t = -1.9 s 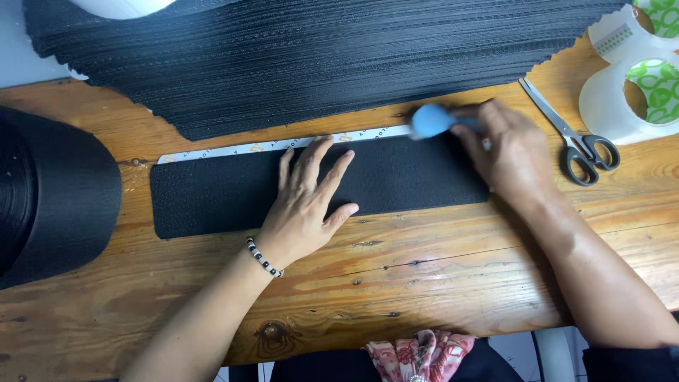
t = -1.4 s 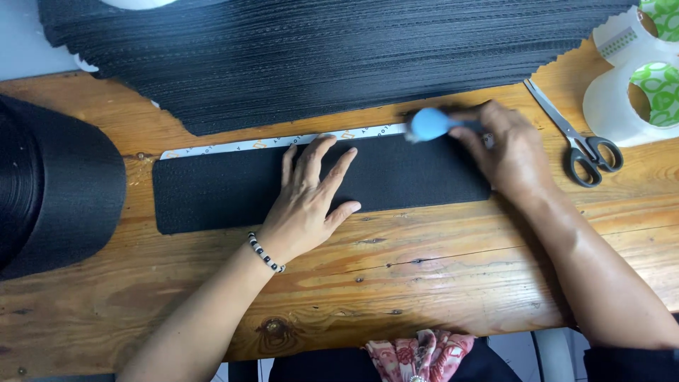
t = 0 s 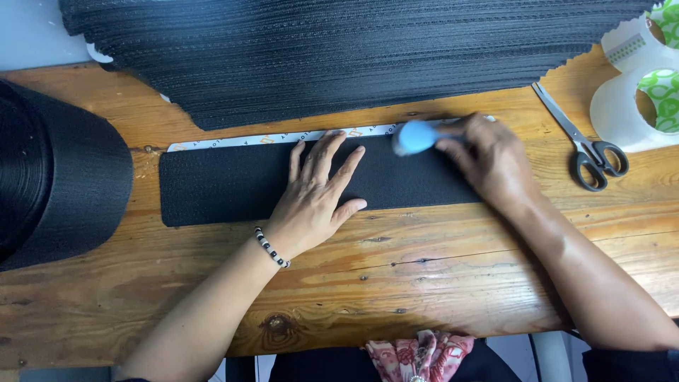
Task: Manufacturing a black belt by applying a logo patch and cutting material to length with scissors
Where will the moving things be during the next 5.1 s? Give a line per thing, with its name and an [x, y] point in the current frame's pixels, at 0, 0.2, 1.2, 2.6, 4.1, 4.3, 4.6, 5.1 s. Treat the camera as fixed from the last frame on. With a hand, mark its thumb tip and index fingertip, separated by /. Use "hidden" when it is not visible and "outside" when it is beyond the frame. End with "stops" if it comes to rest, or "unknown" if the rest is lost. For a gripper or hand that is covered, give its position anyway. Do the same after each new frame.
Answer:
small light blue brush: [433, 135] [433, 140] [437, 162] [466, 118] [509, 108] [452, 156] [488, 114] [529, 100]
right hand: [433, 145]/[454, 140] [433, 153]/[443, 142] [438, 169]/[440, 161] [465, 130]/[472, 110] [509, 107]/[515, 107] [457, 155]/[460, 144] [490, 119]/[489, 113] [538, 89]/[562, 113]

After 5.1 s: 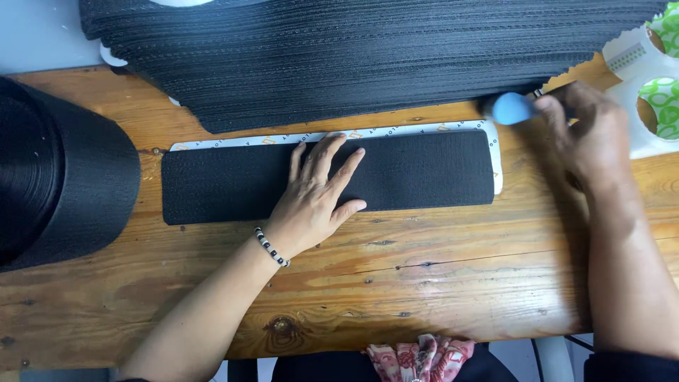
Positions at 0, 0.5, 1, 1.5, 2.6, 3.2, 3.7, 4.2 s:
small light blue brush: [532, 107] [549, 121] stops
cut black fabric strip: [328, 177] [328, 177] [324, 177] [334, 173] [340, 157] stops
white logo-printed card: [313, 137] [313, 137] [313, 137] [346, 135] [369, 219] stops
glossy white plastic roll: hidden outside outside outside outside outside outside [532, 266]
left hand: [363, 205]/[362, 152] [369, 219]/[363, 163] [368, 214]/[356, 172] [357, 216]/[351, 165] [352, 199]/[352, 149] stops
right hand: [540, 97]/[563, 120] [471, 159]/[470, 128] [431, 213]/[427, 164] [435, 208]/[446, 161] outside outside [637, 272]/outside [547, 325]/[540, 271]

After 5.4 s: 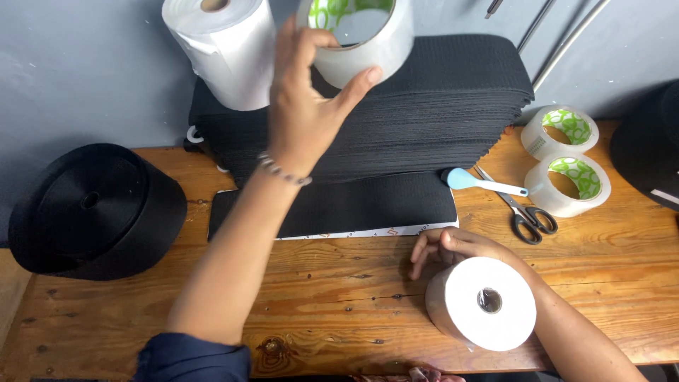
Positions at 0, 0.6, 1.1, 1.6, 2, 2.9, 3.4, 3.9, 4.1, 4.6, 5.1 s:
small light blue brush: [481, 184] [481, 184] [481, 184] [481, 184] [481, 184] [481, 184] [469, 179] [392, 76] [351, 60] [360, 48] [343, 51]
clear tape roll with green core: [355, 32] [327, 313] stops
white plastic roll: [223, 48] [223, 48] [227, 56] [227, 49] [177, 58] [208, 281] [196, 279] stops
left hand: [375, 78]/[335, 53] [305, 357]/[304, 327] [256, 87]/[154, 12] [246, 53]/[179, 18] [185, 86]/[102, 41] [195, 328]/[185, 273] [283, 144]/[272, 93] [293, 151]/[301, 95] [291, 155]/[298, 95] stops
right hand: [443, 238]/[415, 263] [429, 247]/[409, 257] [425, 247]/[407, 256] [429, 249]/[408, 256] [427, 250]/[407, 257] [433, 239]/[416, 236] [480, 186]/[476, 176] [406, 90]/[398, 67] [366, 69]/[356, 55] [378, 63]/[368, 48] [366, 59]/[357, 47]

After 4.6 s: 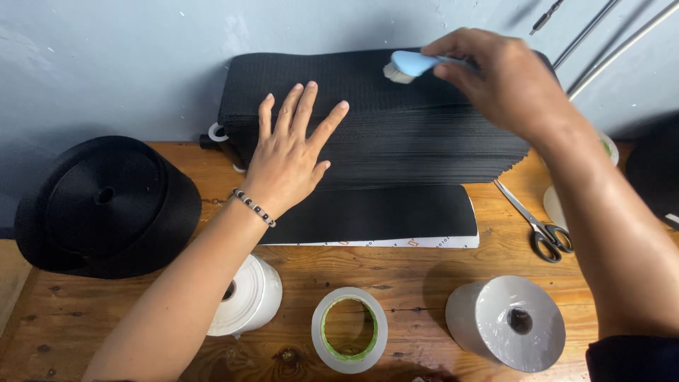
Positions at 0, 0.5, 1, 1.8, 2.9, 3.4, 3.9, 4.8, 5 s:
small light blue brush: [433, 64] [407, 64] [396, 64] [467, 156] [514, 205] stops
cut black fabric strip: [351, 214] [351, 214] [351, 214] [351, 214] [352, 214] [377, 198] [415, 74] [399, 74] [393, 71]
left hand: [325, 163]/[346, 104] [325, 165]/[345, 105] [326, 165]/[346, 104] [328, 164]/[347, 103] [267, 254]/[283, 207] [265, 212]/[263, 200] [220, 68]/[254, 63] [272, 98]/[279, 81] [272, 98]/[277, 75]
right hand: [436, 78]/[425, 61] [417, 72]/[408, 58] [412, 74]/[404, 59] [486, 167]/[466, 151] [456, 233]/[458, 226] [536, 192]/[524, 184] [611, 97]/[591, 79] [560, 106]/[548, 83] [561, 160]/[562, 117]

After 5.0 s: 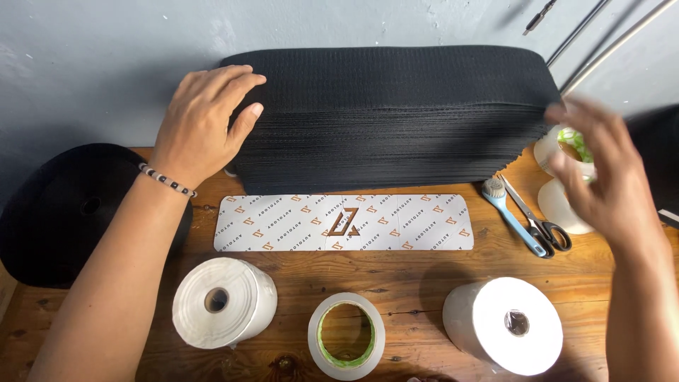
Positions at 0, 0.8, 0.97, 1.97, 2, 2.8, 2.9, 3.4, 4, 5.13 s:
glossy white plastic roll: [503, 325] [498, 301] [536, 269] [508, 84] stops
clear tape roll with green core: [346, 335] [346, 335] [346, 335] [346, 335] [346, 335] [398, 55] [394, 42] [386, 79] stops
white plastic roll: [224, 302] [224, 302] [224, 302] [224, 302] [224, 302] [220, 302] [220, 302] [220, 305] [190, 65] [282, 84]
left hand: [258, 104]/[261, 80] [155, 210]/[156, 185] [155, 243]/[156, 226] [153, 275]/[153, 249] [152, 283]/[154, 252] [241, 357]/[171, 292] [242, 357]/[173, 293] [242, 343]/[177, 304] [221, 93]/[70, 10] [274, 215]/[266, 187]
right hand: [552, 163]/[553, 119] [495, 349]/[508, 294] [531, 324]/[562, 262] [471, 177]/[488, 109] [437, 234]/[435, 171] [387, 132]/[442, 82] [375, 106]/[432, 60] [382, 255]/[377, 213] [397, 274]/[396, 247] [440, 232]/[443, 205]

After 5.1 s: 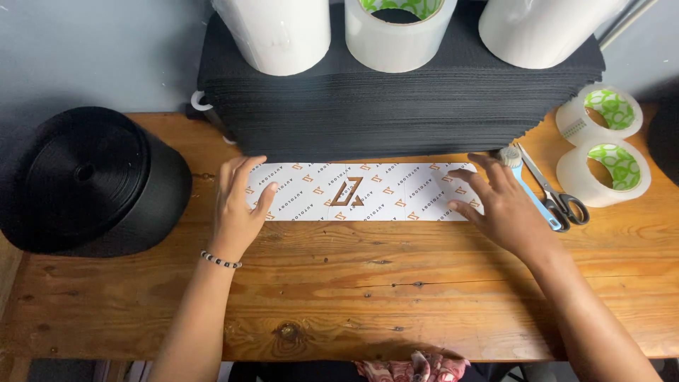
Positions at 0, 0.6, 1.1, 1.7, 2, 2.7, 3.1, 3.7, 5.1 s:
white logo-printed card: [355, 192] [346, 189] [346, 189] [346, 189] [346, 189] [349, 189] [347, 204] [298, 225] [369, 178]
large black webbing roll: [93, 181] [93, 181] [87, 179] [106, 175] [102, 174] [138, 171] [134, 173] [138, 179] [157, 178]
left hand: [273, 183]/[263, 154] [219, 173]/[206, 147] [137, 210]/[143, 181] [173, 269]/[188, 270] [301, 270]/[305, 270] [354, 216]/[383, 207] [371, 226]/[381, 226] [367, 226]/[383, 222] [247, 215]/[235, 200]
right hand: [449, 203]/[454, 174] [436, 217]/[442, 183] [436, 220]/[442, 180] [433, 219]/[445, 174] [435, 219]/[444, 174] [430, 207]/[437, 183] [432, 201]/[426, 174] [433, 227]/[437, 210] [511, 163]/[519, 161]

